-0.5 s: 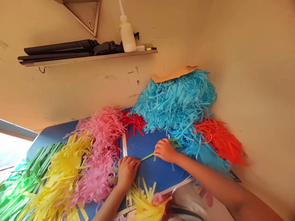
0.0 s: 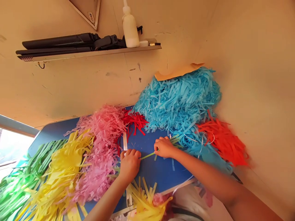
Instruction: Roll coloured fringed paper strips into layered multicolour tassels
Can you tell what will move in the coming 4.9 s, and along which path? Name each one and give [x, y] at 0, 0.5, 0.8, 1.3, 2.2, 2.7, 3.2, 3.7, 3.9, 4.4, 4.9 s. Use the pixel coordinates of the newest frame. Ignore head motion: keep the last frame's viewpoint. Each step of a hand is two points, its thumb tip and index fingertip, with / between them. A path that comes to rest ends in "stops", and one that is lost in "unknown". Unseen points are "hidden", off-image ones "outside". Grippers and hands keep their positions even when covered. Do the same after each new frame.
green fringed paper strip: [147, 156] [146, 156] [146, 158] [155, 192] [143, 189] [152, 189] [154, 193] [156, 192] [155, 191] [150, 180] [145, 183]
left hand: [139, 157]/[142, 158] [144, 159]/[146, 161] [142, 160]/[146, 158] [146, 171]/[150, 169] [137, 166]/[137, 169] [150, 167]/[151, 169] [154, 171]/[156, 175] [155, 175]/[155, 172] [156, 175]/[156, 171] [156, 172]/[157, 170] [157, 174]/[161, 174]
right hand: [155, 151]/[157, 152] [148, 156]/[148, 159] [146, 155]/[147, 159] [149, 169]/[153, 170] [158, 134]/[153, 134] [155, 167]/[154, 161] [159, 168]/[158, 164] [160, 171]/[158, 170] [158, 173]/[157, 170] [163, 167]/[162, 171] [165, 170]/[163, 174]

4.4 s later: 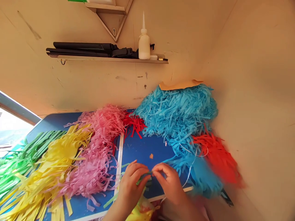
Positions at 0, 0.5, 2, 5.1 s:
green fringed paper strip: [141, 181] [136, 183] [147, 197] hidden
orange fringed paper strip: [219, 157] [219, 157] [219, 157] [225, 154]
white string: [195, 158] [195, 158] [193, 157] [185, 149]
right hand: [155, 171]/[153, 174] [157, 173]/[154, 177] [181, 158]/[178, 160] [234, 163]/[235, 162]

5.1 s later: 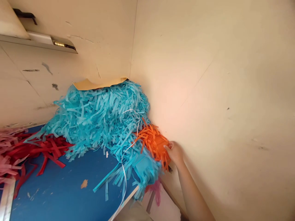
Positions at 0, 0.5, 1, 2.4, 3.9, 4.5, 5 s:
orange fringed paper strip: [157, 144] [160, 141] [147, 121] outside [42, 212] [63, 209] [60, 212]
right hand: [166, 146]/[167, 144] [169, 132]/[168, 129] [150, 111]/[153, 108] [49, 219]/[50, 210] [46, 200]/[45, 187] outside/[68, 210] [78, 215]/[73, 218]

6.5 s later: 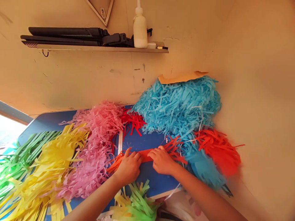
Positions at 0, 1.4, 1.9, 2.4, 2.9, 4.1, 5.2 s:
orange fringed paper strip: [145, 156] [145, 152] [145, 152] [143, 151] [144, 152] [143, 151] [145, 149]
left hand: [139, 165]/[143, 159] [137, 150]/[134, 157] [139, 155]/[141, 155] [138, 153]/[140, 154] [136, 153]/[135, 154] [142, 151]/[143, 152] [141, 152]/[144, 153]
right hand: [154, 160]/[150, 157] [153, 150]/[155, 153] [152, 151]/[152, 153] [147, 155]/[148, 152] [152, 150]/[154, 152] [144, 150]/[146, 151] [148, 148]/[148, 150]

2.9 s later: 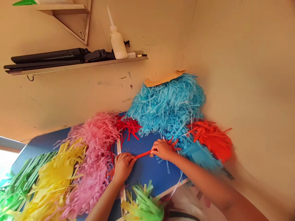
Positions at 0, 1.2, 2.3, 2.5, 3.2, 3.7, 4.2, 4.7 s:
orange fringed paper strip: [143, 155] [142, 154] [144, 152] [142, 153] [155, 182] [142, 195] outside [131, 179]
left hand: [136, 157]/[136, 158] [141, 155]/[142, 155] [140, 155]/[144, 156] [141, 155]/[143, 156] [138, 167]/[143, 167] [137, 178]/[140, 173] [52, 208]/[50, 214] [130, 173]/[134, 175]
right hand: [151, 151]/[153, 154] [144, 153]/[145, 153] [147, 151]/[147, 152] [145, 152]/[145, 156] [144, 170]/[145, 171] [137, 174]/[139, 171] [130, 173]/[126, 173] [137, 170]/[136, 170]

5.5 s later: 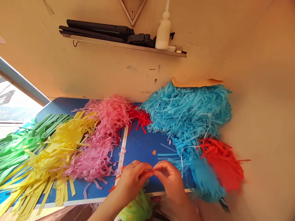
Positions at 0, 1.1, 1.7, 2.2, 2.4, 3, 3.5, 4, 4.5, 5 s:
orange fringed paper strip: [143, 175] [144, 178] [146, 177] [145, 178] [144, 180] [127, 174] [128, 172] [131, 170] [141, 169] [146, 179]
left hand: [151, 170]/[152, 170] [151, 172]/[152, 177] [155, 177]/[155, 177] [154, 175]/[155, 176] [153, 174]/[154, 177] [154, 172]/[158, 176] [155, 170]/[160, 173] [156, 171]/[162, 173] [160, 172]/[159, 175] [152, 166]/[150, 168]
right hand: [153, 170]/[154, 169] [158, 174]/[155, 172] [155, 175]/[155, 177] [158, 174]/[157, 178] [159, 174]/[158, 179] [162, 173]/[158, 175] [162, 172]/[159, 174] [164, 171]/[161, 173] [194, 140]/[192, 138] [215, 122]/[211, 120]

